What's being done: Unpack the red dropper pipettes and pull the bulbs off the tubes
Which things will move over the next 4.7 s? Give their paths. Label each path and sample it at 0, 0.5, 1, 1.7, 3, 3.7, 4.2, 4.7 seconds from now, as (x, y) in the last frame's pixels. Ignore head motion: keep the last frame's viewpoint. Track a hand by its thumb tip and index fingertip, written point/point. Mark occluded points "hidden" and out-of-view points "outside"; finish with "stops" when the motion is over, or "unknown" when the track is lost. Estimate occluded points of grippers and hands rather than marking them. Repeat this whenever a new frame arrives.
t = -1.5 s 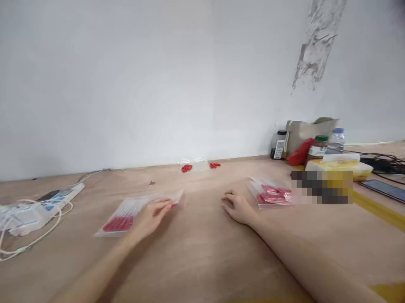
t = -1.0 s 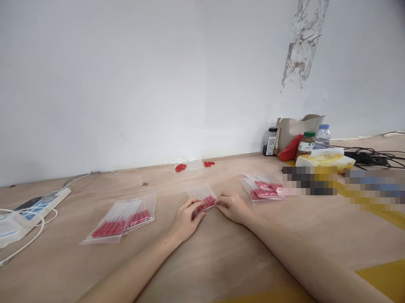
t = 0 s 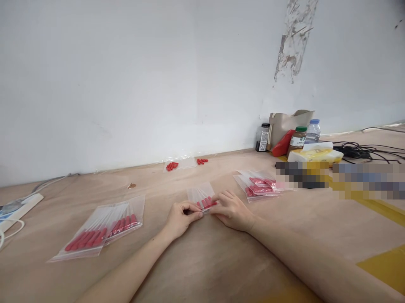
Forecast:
clear zip bag: (202, 199) (203, 197) (202, 196) (200, 199) (200, 206) stops
left hand: (203, 214)/(201, 214) (206, 211)/(207, 213) (205, 209)/(206, 215) (193, 206)/(193, 211) (196, 213)/(199, 209) (195, 213)/(198, 209) (196, 213)/(199, 207) (193, 213)/(195, 207)
right hand: (215, 209)/(211, 212) (211, 209)/(208, 214) (209, 210)/(208, 213) (212, 215)/(211, 218) (212, 209)/(210, 204) (211, 209)/(210, 205) (210, 211)/(210, 205) (212, 207)/(214, 204)

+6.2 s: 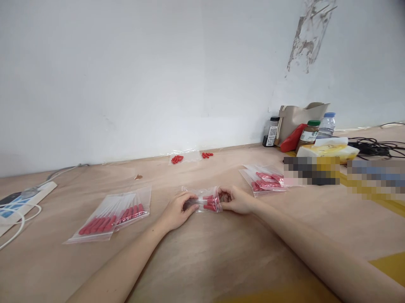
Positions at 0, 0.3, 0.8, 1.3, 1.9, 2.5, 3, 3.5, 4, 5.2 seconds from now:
clear zip bag: (202, 200) (201, 200) (199, 199) (192, 197) stops
bunch of red-bulb pipettes: (211, 199) (214, 199) (215, 197) (239, 173) (228, 182) (227, 185) (227, 184) (228, 184) (223, 184) (223, 184)
pair of red-bulb pipettes: hidden hidden (192, 201) (192, 201) (192, 201) (192, 201) (192, 201) (192, 201) (192, 201) (209, 205)
left hand: (197, 205)/(200, 200) (196, 204)/(197, 199) (193, 204)/(197, 198) (181, 193)/(186, 189) (187, 198)/(190, 192) (188, 199)/(190, 192) (187, 199)/(190, 192) (187, 198)/(190, 191) (189, 200)/(194, 193) (194, 206)/(194, 192)
right hand: (216, 208)/(214, 202) (224, 206)/(219, 203) (221, 203)/(221, 196) (239, 175)/(239, 173) (230, 192)/(227, 191) (234, 191)/(227, 191) (238, 191)/(228, 190) (235, 193)/(229, 190) (212, 203)/(211, 208) (215, 209)/(212, 204)

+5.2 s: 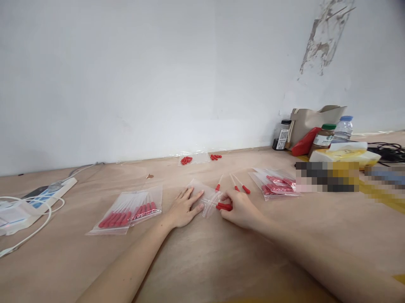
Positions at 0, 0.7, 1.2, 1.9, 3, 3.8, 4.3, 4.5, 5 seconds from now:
clear zip bag: (204, 197) (191, 199) (188, 198) (190, 201) (151, 178) (140, 191) stops
clear zip bag: (146, 203) (146, 203) (146, 203) (146, 203) (146, 203) (164, 202) (203, 194) stops
pair of red-bulb pipettes: (219, 205) (235, 180) (234, 186) (243, 185) hidden hidden (243, 186) stops
left hand: (203, 206)/(203, 192) (204, 207)/(207, 196) (218, 186)/(219, 185) (210, 184)/(214, 184) (149, 178)/(157, 173) (164, 216)/(170, 214) (206, 208)/(209, 209) (206, 206)/(208, 211) (207, 208)/(206, 211)
right hand: (225, 209)/(222, 205) (234, 180)/(231, 183) (227, 192)/(229, 191) (238, 185)/(237, 186) (230, 192)/(229, 195) (229, 194)/(228, 196) (222, 206)/(220, 204) (222, 204)/(220, 206) (215, 204)/(213, 207)

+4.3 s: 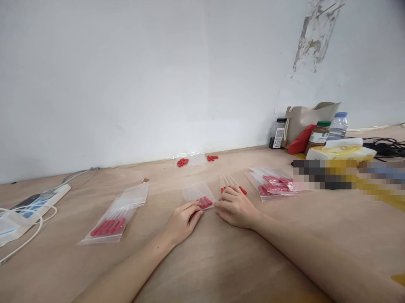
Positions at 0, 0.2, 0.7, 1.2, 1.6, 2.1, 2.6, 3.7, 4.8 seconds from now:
clear zip bag: (199, 197) (198, 198) (198, 198) (197, 197) (196, 202) (196, 216) (195, 219) (196, 218) (181, 217)
bunch of red-bulb pipettes: hidden hidden hidden hidden hidden hidden hidden (205, 211) (226, 175)
left hand: (202, 212)/(205, 213) (201, 210)/(204, 215) (202, 212)/(202, 215) (206, 208)/(208, 213) (194, 202)/(195, 205) (194, 225)/(200, 208) (194, 230)/(195, 211) (195, 230)/(194, 213) (176, 227)/(178, 211)
right hand: (218, 209)/(216, 207) (218, 207)/(216, 209) (211, 207)/(209, 210) (210, 207)/(207, 212) (213, 215)/(209, 220) (213, 209)/(209, 208) (213, 216)/(200, 215) (214, 222)/(206, 210) (224, 178)/(222, 173)

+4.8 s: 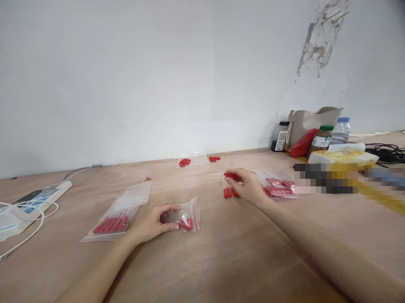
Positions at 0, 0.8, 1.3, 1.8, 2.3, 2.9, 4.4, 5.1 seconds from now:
clear zip bag: (184, 216) (183, 216) (184, 215) (187, 214) (189, 215) (193, 216) (174, 217) (177, 227)
bunch of red-bulb pipettes: (230, 176) (219, 186) (218, 189) (221, 189) stops
pair of red-bulb pipettes: (184, 223) (184, 223) (184, 223) (184, 223) (184, 223) (199, 220) (230, 188) (231, 187)
left hand: (179, 226)/(181, 211) (179, 225)/(181, 210) (179, 225)/(181, 210) (181, 222)/(184, 209) (190, 225)/(197, 210) (193, 222)/(194, 204) (192, 221)/(193, 203) (177, 216)/(173, 214)
right hand: (228, 178)/(225, 173) (219, 195)/(215, 196) (226, 196)/(217, 194) (222, 200)/(222, 197) (204, 224)/(203, 221) (204, 231)/(209, 225) (236, 189)/(228, 186) (231, 195)/(227, 192)

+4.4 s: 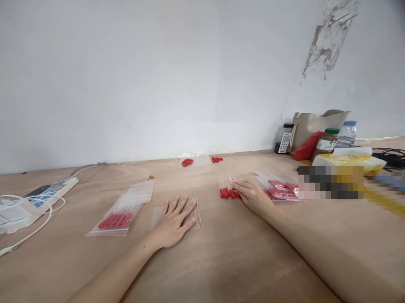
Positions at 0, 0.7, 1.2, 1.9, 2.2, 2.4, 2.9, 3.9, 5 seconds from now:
clear zip bag: (177, 215) (180, 225) (141, 189) (141, 193) stops
clear zip bag with red pipettes: (119, 215) (119, 215) (119, 215) (142, 227) (157, 235) (189, 209) (193, 203) (194, 203) (201, 223)
left hand: (194, 220)/(196, 202) (179, 215)/(176, 213) (137, 180)/(127, 175) unknown
right hand: (238, 190)/(230, 186) (233, 196)/(229, 193) (233, 199)/(227, 197) (232, 200)/(226, 199) (230, 201)/(225, 201) (230, 202)/(225, 202) (220, 210)/(215, 206) (209, 212)/(205, 215) (213, 216)/(206, 211)

